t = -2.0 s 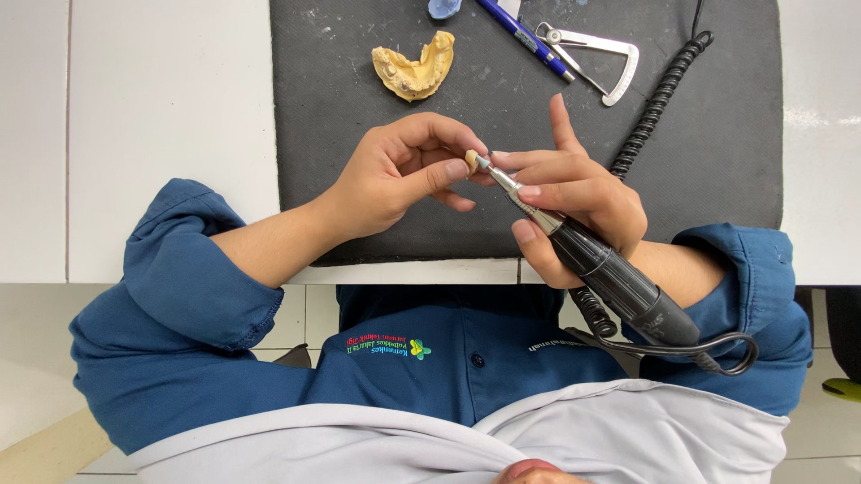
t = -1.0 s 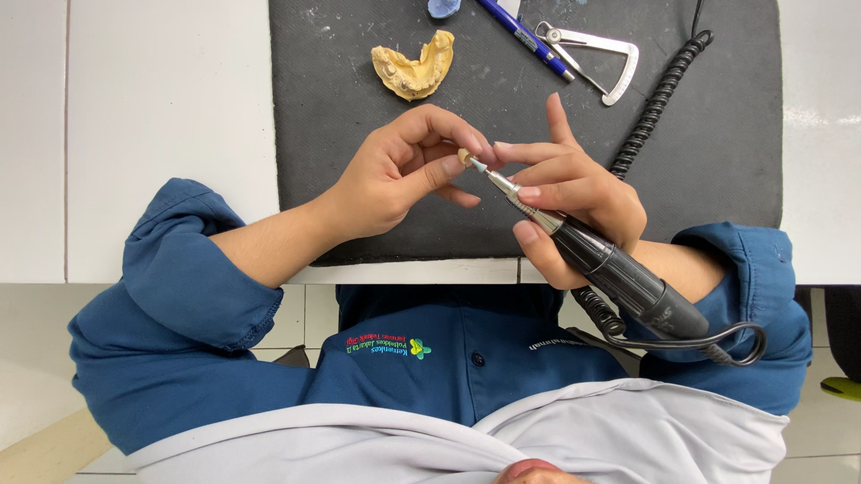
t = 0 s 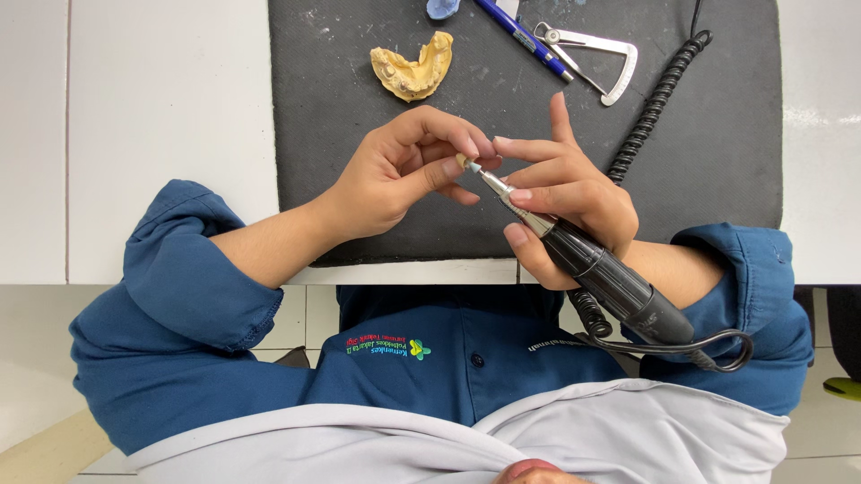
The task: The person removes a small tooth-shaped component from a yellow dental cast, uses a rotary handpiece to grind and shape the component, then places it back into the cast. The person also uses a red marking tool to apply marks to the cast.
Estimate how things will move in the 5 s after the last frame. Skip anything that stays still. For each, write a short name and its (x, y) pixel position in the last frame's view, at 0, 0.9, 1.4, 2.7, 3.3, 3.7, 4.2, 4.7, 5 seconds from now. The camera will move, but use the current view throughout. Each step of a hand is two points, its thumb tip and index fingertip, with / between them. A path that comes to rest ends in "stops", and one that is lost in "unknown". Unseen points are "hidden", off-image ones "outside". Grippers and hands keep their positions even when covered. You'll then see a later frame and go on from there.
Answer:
small tooth-shaped dental bridge: (461, 160) (461, 154) (472, 151) (475, 153) (475, 153) (477, 155) (461, 140) (435, 144) (442, 127)
black rotary handpiece: (583, 259) (588, 264) (579, 264) (575, 265) (575, 266) (575, 264) (595, 252) (611, 230) (608, 231)
left hand: (459, 169)/(471, 154) (453, 161)/(462, 157) (453, 164)/(466, 148) (455, 171)/(466, 161) (455, 171)/(466, 161) (456, 170)/(465, 163) (451, 151)/(462, 133) (434, 149)/(428, 135) (434, 137)/(424, 128)
right hand: (514, 222)/(523, 198) (522, 235)/(533, 210) (511, 229)/(522, 209) (509, 233)/(516, 210) (509, 232)/(517, 209) (507, 231)/(515, 205) (532, 222)/(539, 192) (551, 198)/(566, 165) (547, 200)/(563, 165)

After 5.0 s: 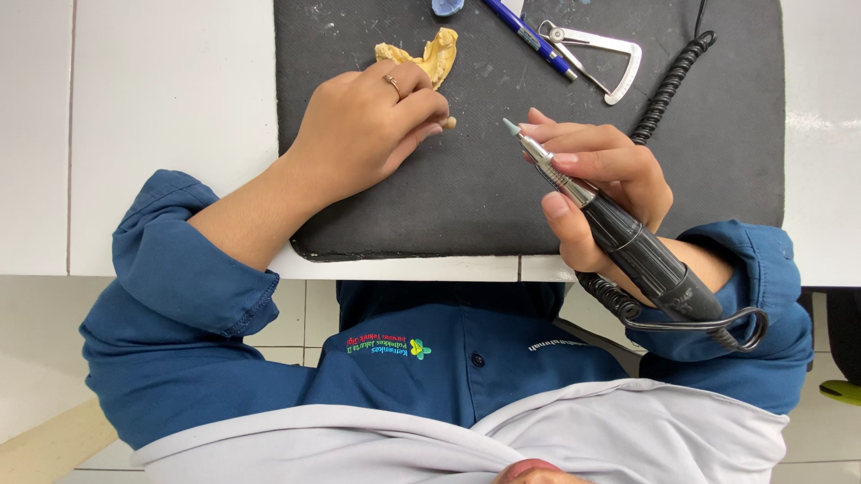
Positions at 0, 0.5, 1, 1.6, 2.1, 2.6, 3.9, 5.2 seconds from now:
small tooth-shaped dental bridge: (447, 122) (432, 83) (397, 41) (392, 41) hidden hidden (405, 76) (414, 85)
black rotary handpiece: (613, 226) (621, 230) (613, 236) (612, 238) (608, 239) (599, 236) (607, 235) (563, 196)
yellow dental cast: (426, 66) (426, 66) (426, 66) (426, 66) (426, 66) (422, 76) (425, 73) (405, 75)
left hand: (439, 132)/(429, 123) (429, 94)/(419, 82) (399, 53)/(410, 35) (389, 41)/(390, 27) (387, 63)/(405, 56) (397, 67)/(415, 56) (394, 76)/(395, 72) (400, 120)/(397, 66)
right hand: (552, 194)/(569, 158) (551, 187)/(567, 154) (546, 182)/(557, 150) (544, 179)/(549, 152) (543, 177)/(545, 153) (544, 173)/(547, 148) (545, 169)/(549, 144) (528, 120)/(546, 95)

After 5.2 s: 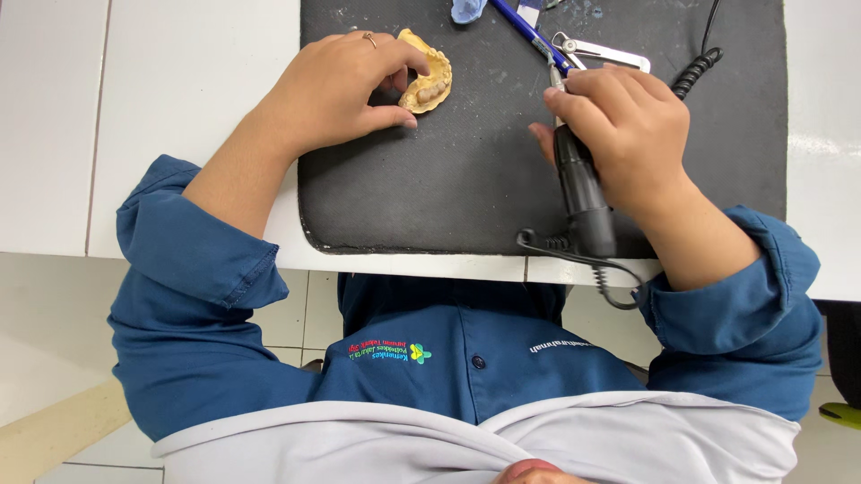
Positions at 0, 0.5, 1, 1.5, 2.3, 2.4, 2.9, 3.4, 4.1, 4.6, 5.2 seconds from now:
small tooth-shaped dental bridge: (432, 91) (439, 105) (433, 107) (429, 118) (459, 166) stops
black rotary handpiece: (576, 168) (552, 153) (539, 118) stops
yellow dental cast: (426, 78) (429, 102) (425, 100) (421, 111) (447, 163) stops
left hand: (417, 124)/(417, 74) (427, 143)/(413, 112) (411, 134)/(416, 68) (405, 135)/(419, 78) (460, 200)/(463, 113) (464, 203)/(469, 116) stops
right hand: (539, 126)/(556, 101) (593, 123)/(588, 97) (585, 98)/(599, 72) (446, 141)/(433, 102) (470, 197)/(470, 154) (473, 194)/(470, 152) (475, 184)/(469, 154) (475, 184)/(469, 157) (474, 186)/(465, 159) (475, 185)/(466, 159) (482, 177)/(474, 162)

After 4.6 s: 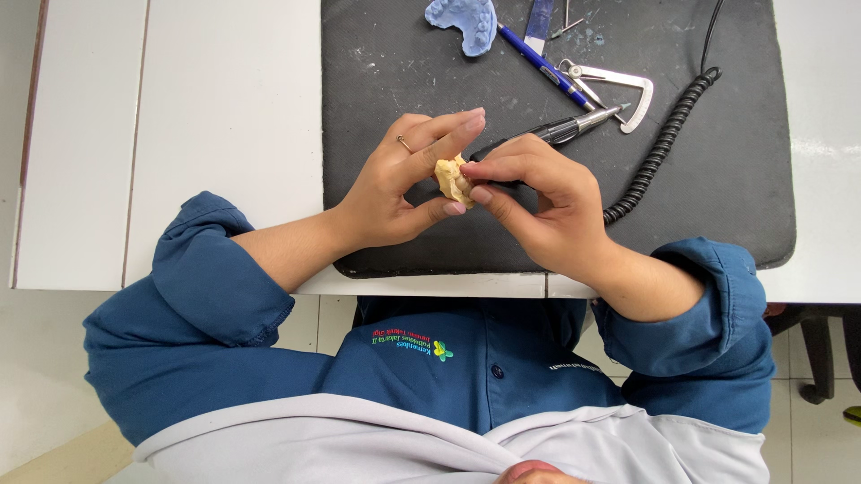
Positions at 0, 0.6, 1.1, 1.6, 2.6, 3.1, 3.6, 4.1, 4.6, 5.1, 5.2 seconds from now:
small tooth-shaped dental bridge: (463, 184) (464, 183) (463, 166) (463, 183) (469, 209) (470, 211) (471, 219) (470, 220) (466, 215) (470, 180) (469, 174)
yellow dental cast: (452, 181) (454, 180) (453, 164) (460, 181) (467, 192) (466, 200) (467, 208) (466, 222) (463, 214) (474, 192) (470, 188)
left hand: (468, 217)/(477, 129) (466, 213)/(476, 127) (460, 195)/(469, 125) (468, 215)/(474, 142) (469, 236)/(462, 205) (469, 238)/(458, 205) (470, 248)/(460, 213) (465, 254)/(458, 212) (461, 249)/(452, 208) (459, 194)/(467, 181) (458, 188)/(467, 177)
right hand: (478, 196)/(469, 171) (485, 189)/(477, 174) (471, 202)/(477, 163) (470, 200)/(482, 170) (470, 216)/(477, 192) (465, 226)/(486, 195) (471, 229)/(482, 203) (461, 246)/(485, 207) (466, 241)/(483, 202) (477, 192)/(474, 162) (477, 192)/(475, 157)

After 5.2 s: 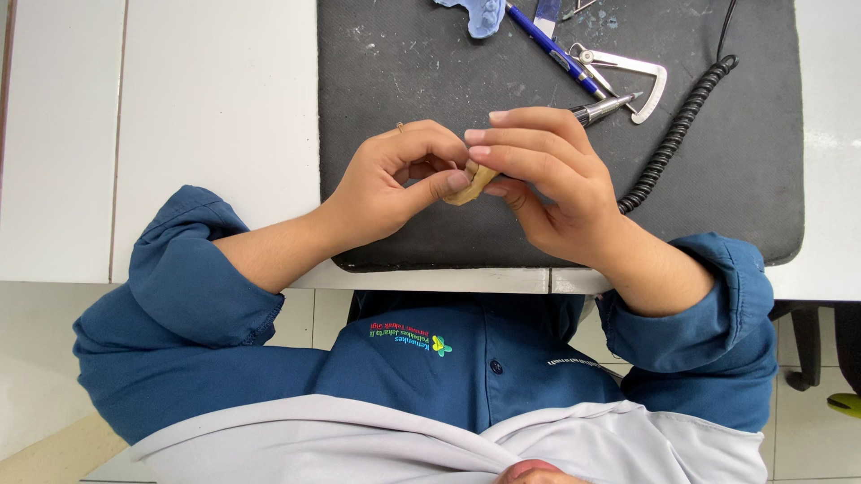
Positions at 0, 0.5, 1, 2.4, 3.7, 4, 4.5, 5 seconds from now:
small tooth-shaped dental bridge: (471, 168) (466, 160) (466, 161) (462, 155) hidden hidden hidden (494, 154)
yellow dental cast: (472, 183) (475, 176) (480, 175) (474, 150) (497, 214) (502, 220) (478, 212) (471, 189)
left hand: (459, 183)/(468, 172) (458, 174)/(468, 162) (460, 174)/(469, 161) (456, 175)/(456, 167) (486, 253)/(491, 162) (489, 264)/(495, 174) (491, 247)/(493, 161) (481, 233)/(481, 142)
right hand: (479, 187)/(478, 151) (465, 208)/(474, 140) (472, 201)/(472, 144) (467, 198)/(461, 137) (519, 161)/(482, 164) (518, 168)/(481, 166) (510, 171)/(491, 150) (498, 166)/(494, 144)

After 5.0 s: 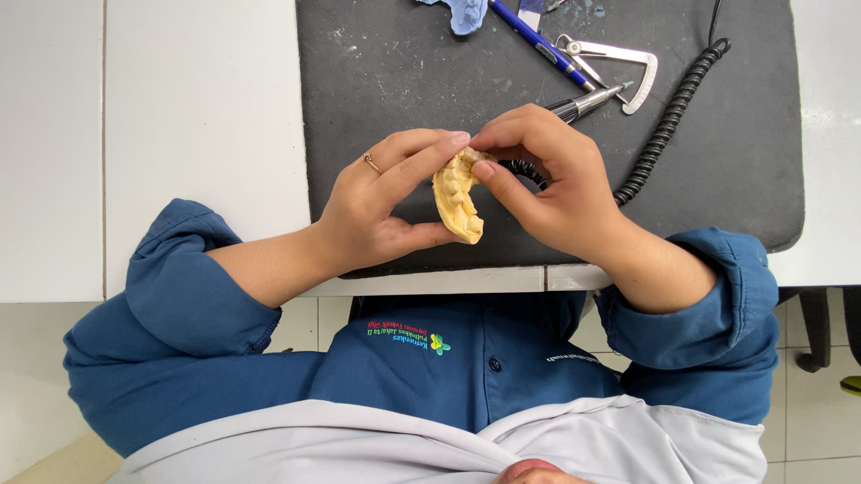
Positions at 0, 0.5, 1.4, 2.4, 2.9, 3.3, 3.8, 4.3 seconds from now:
small tooth-shaped dental bridge: (478, 156) (477, 150) (474, 141) (470, 136) (465, 139) (496, 112) (571, 65) hidden
yellow dental cast: (456, 192) (457, 187) (455, 175) (449, 165) (450, 170) (437, 139) (409, 108) (397, 82)
left hand: (469, 236)/(463, 144) (464, 236)/(470, 141) (463, 228)/(462, 130) (455, 215)/(455, 125) (457, 216)/(459, 131) (443, 185)/(438, 102) (413, 152)/(399, 66) (417, 128)/(380, 40)
right hand: (484, 168)/(478, 145) (479, 158)/(485, 142) (484, 154)/(487, 138) (486, 144)/(486, 116) (474, 147)/(477, 130) (509, 119)/(495, 105) (578, 80)/(569, 61) unknown

